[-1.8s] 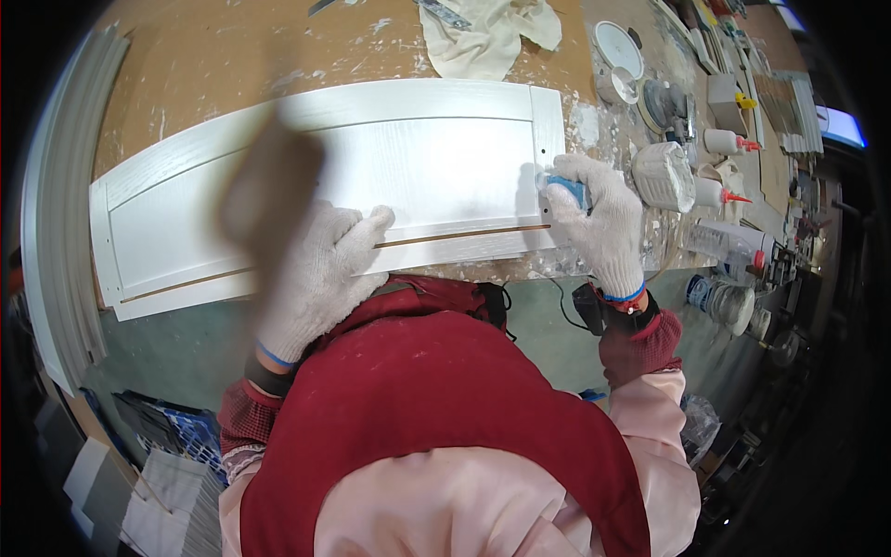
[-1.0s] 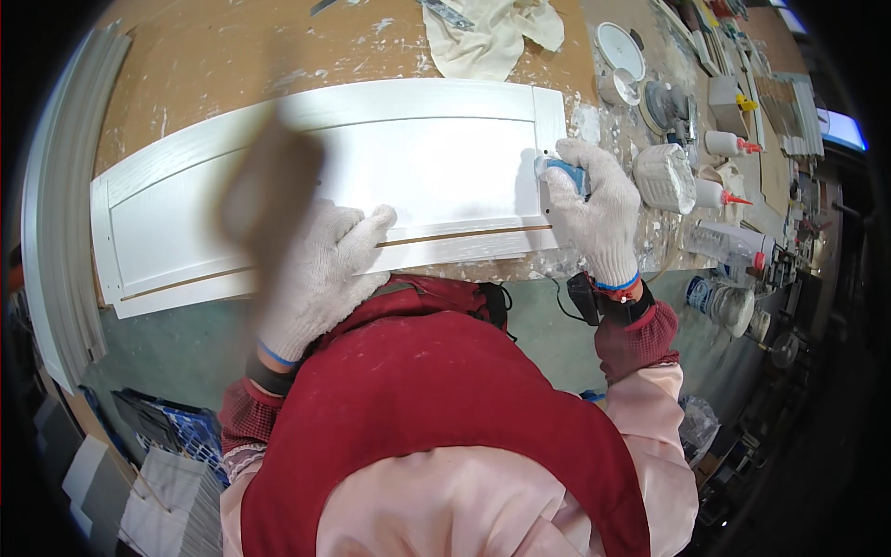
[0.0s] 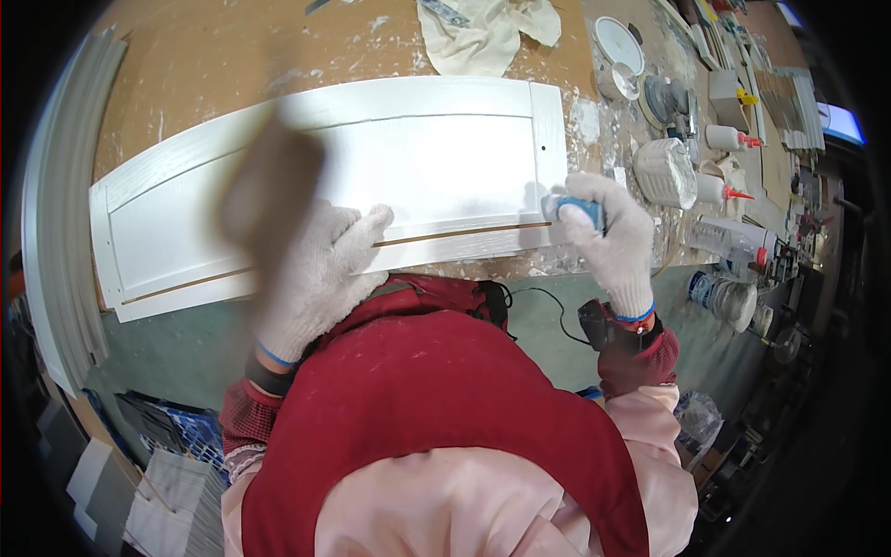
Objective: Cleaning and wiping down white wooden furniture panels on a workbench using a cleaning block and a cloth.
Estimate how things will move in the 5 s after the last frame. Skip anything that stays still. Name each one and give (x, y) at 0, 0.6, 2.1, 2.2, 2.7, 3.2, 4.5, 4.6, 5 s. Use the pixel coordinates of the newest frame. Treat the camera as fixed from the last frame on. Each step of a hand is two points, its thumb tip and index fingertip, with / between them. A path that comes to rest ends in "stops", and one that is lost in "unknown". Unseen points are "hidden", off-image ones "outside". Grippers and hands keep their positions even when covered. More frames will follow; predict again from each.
blue scraper blade: (575, 209) (566, 84) (561, 80) (560, 84) (557, 83) (560, 105) (563, 77) (559, 83) (559, 123)
right hand: (565, 210)/(569, 190) (550, 80)/(561, 62) (545, 77)/(555, 59) (545, 82)/(555, 64) (542, 79)/(553, 63) (547, 102)/(556, 84) (547, 72)/(557, 55) (541, 80)/(551, 62) (549, 126)/(557, 107)

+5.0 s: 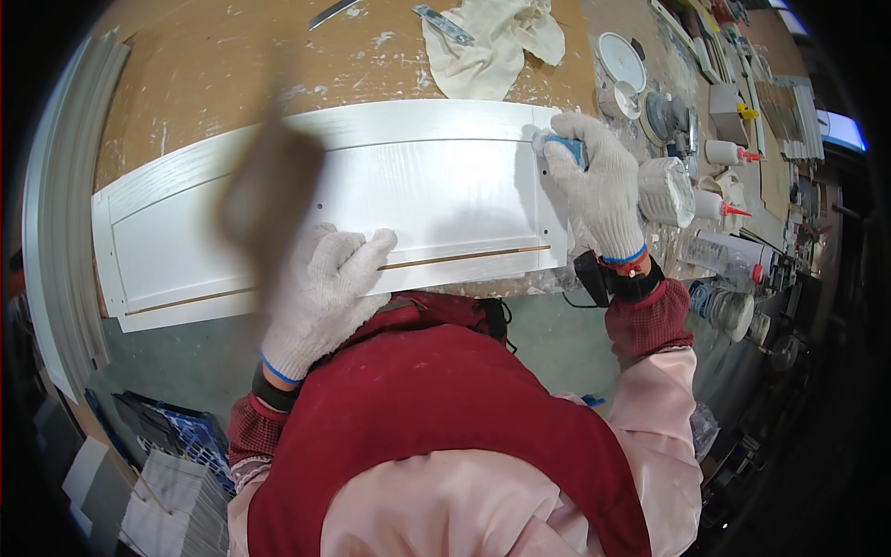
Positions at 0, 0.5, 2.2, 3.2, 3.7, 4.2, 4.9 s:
blue scraper blade: (561, 145) (561, 147) (595, 157) (585, 108) (565, 98) (565, 99) (597, 112)
white wooden panel with groove: (333, 205) (332, 204) (343, 203) (361, 191) stops
right hand: (550, 148)/(559, 128) (549, 149)/(557, 126) (588, 160)/(591, 142) (574, 106)/(579, 88) (556, 101)/(551, 80) (555, 102)/(550, 80) (591, 113)/(587, 95)

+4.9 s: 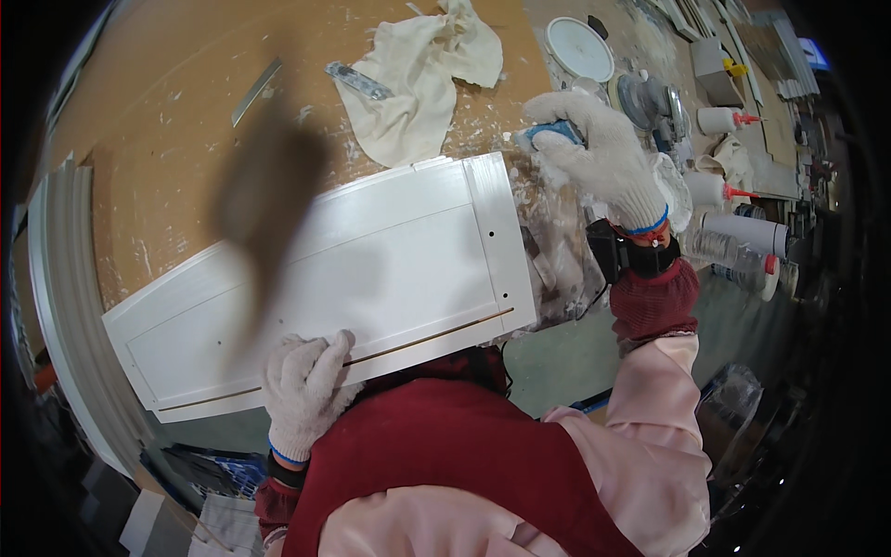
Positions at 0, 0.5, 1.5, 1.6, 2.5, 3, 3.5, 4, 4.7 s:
blue scraper blade: (547, 132) (552, 169) (550, 225) (551, 229) (566, 258) (327, 320) (234, 333) (330, 209) (316, 208)
cream cloth: (415, 79) (415, 79) (415, 79) (415, 79) (415, 79) (415, 79) (408, 97) (419, 85) (641, 358)
white wooden panel with groove: (323, 280) (321, 280) (322, 282) (323, 282) (323, 284) (302, 290) (302, 290) (293, 293) (310, 286)
left hand: (354, 385)/(342, 342) (334, 376)/(335, 349) (328, 376)/(319, 357) (328, 377)/(319, 357) (333, 378)/(323, 361) (344, 372)/(356, 321) (296, 369)/(263, 328) (335, 252)/(314, 215) (332, 250)/(323, 199)
right hand: (539, 138)/(533, 113) (549, 171)/(545, 145) (549, 228)/(542, 202) (548, 234)/(543, 206) (558, 264)/(553, 238) (362, 385)/(319, 363) (407, 106)/(369, 76) (427, 84)/(405, 64) (715, 365)/(722, 320)

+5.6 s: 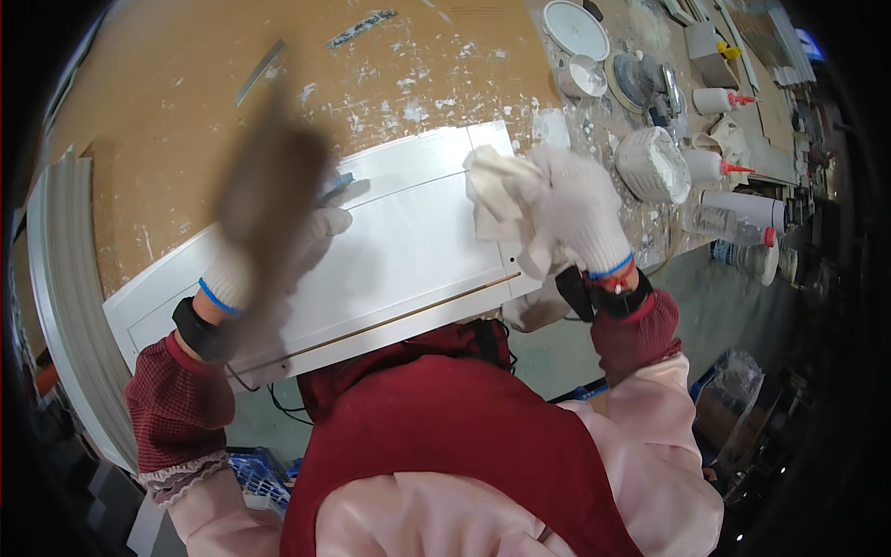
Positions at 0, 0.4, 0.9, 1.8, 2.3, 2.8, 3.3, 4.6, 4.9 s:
cream cloth: (507, 205) (522, 257) (520, 239) (495, 195) (503, 260) (489, 196) (483, 189) (506, 263) (485, 203)
left hand: (335, 228)/(324, 186) (336, 224)/(330, 176) (338, 227)/(333, 180) (331, 221)/(324, 176) (337, 224)/(330, 175) (338, 215)/(330, 161) (340, 217)/(330, 166) (336, 220)/(322, 169) (331, 219)/(321, 164)
right hand: (515, 192)/(533, 184) (528, 234)/(536, 227) (523, 214)/(538, 219) (507, 183)/(520, 185) (530, 292)/(532, 258) (505, 188)/(518, 187) (501, 191)/(510, 182) (527, 274)/(533, 269) (510, 208)/(518, 211)

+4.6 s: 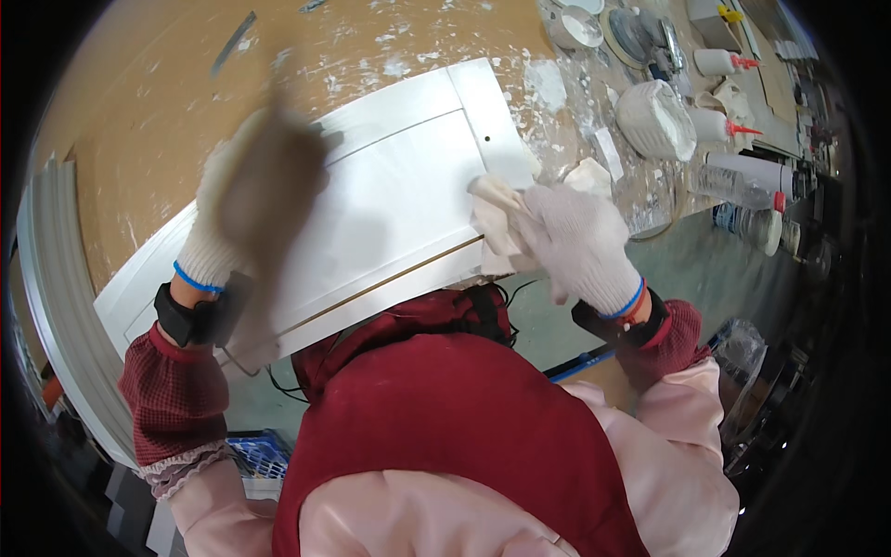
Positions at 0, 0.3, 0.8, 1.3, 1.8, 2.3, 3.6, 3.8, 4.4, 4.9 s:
blue scraper blade: hidden hidden hidden hidden hidden hidden (314, 130) (304, 128) (309, 233) (330, 352)
cream cloth: (501, 221) (475, 157) (476, 172) (483, 199) (486, 207) (554, 107) (469, 52) (505, 72) (569, 238) (393, 366)
white wooden panel with groove: (312, 214) (312, 211) (309, 213) (310, 214) (309, 212) (311, 201) (307, 213) (303, 213) (295, 190) (292, 208)
left hand: (314, 187)/(298, 136) (310, 186)/(297, 131) (311, 186)/(297, 130) (312, 188)/(297, 132) (309, 185)/(293, 130) (318, 185)/(298, 135) (321, 179)/(309, 122) (315, 177)/(299, 124) (278, 180)/(243, 120) (358, 398)/(377, 336)
right hand: (525, 232)/(532, 227) (502, 161)/(511, 164) (504, 186)/(515, 175) (504, 192)/(518, 192) (507, 203)/(515, 200) (577, 77)/(562, 66) (468, 86)/(468, 77) (487, 159)/(493, 150) (543, 320)/(542, 311) (373, 327)/(341, 273)

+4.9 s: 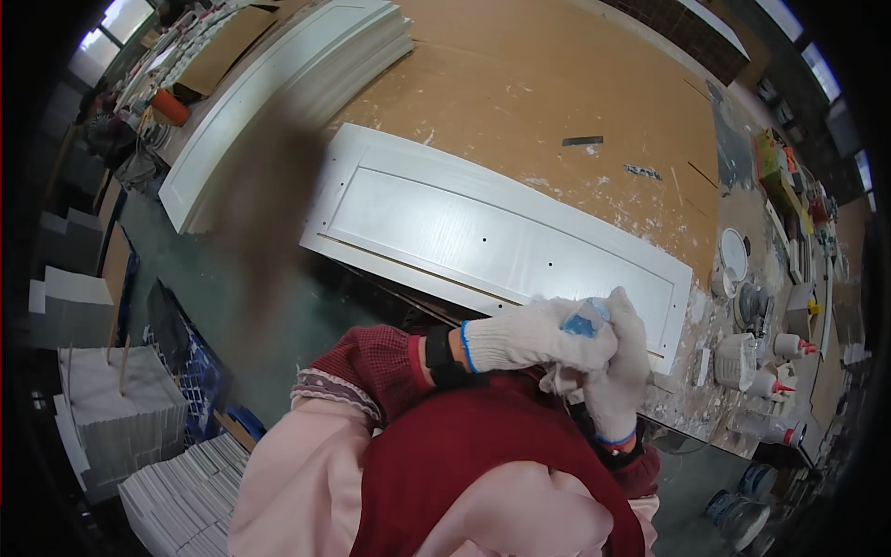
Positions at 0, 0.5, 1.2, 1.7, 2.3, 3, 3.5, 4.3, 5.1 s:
blue scraper blade: (585, 320) (552, 290) (692, 359) (686, 326) (675, 362) (528, 282) (424, 141) (410, 129) (396, 148)
cream cloth: (562, 377) (509, 367) (496, 357) (471, 341) (442, 342) (410, 314) (391, 290) hidden hidden
white wooden panel with groove: (511, 252) (511, 252) (511, 252) (513, 270) (503, 268) (490, 242) (498, 226) (494, 235) (486, 246)
left hand: (597, 348)/(603, 337) (552, 302)/(550, 321) (479, 334)/(459, 336) (434, 293)/(436, 247) (397, 302)/(409, 253) (392, 290)/(402, 259) (390, 273)/(400, 243) (386, 281)/(396, 246) (377, 267)/(389, 242)
right hand: (578, 343)/(598, 298) (529, 334)/(550, 291) (690, 363)/(703, 341) (685, 334)/(691, 311) (676, 371)/(676, 347) (519, 296)/(528, 262) (417, 138)/(433, 129) (400, 131)/(417, 119) (389, 147)/(404, 134)

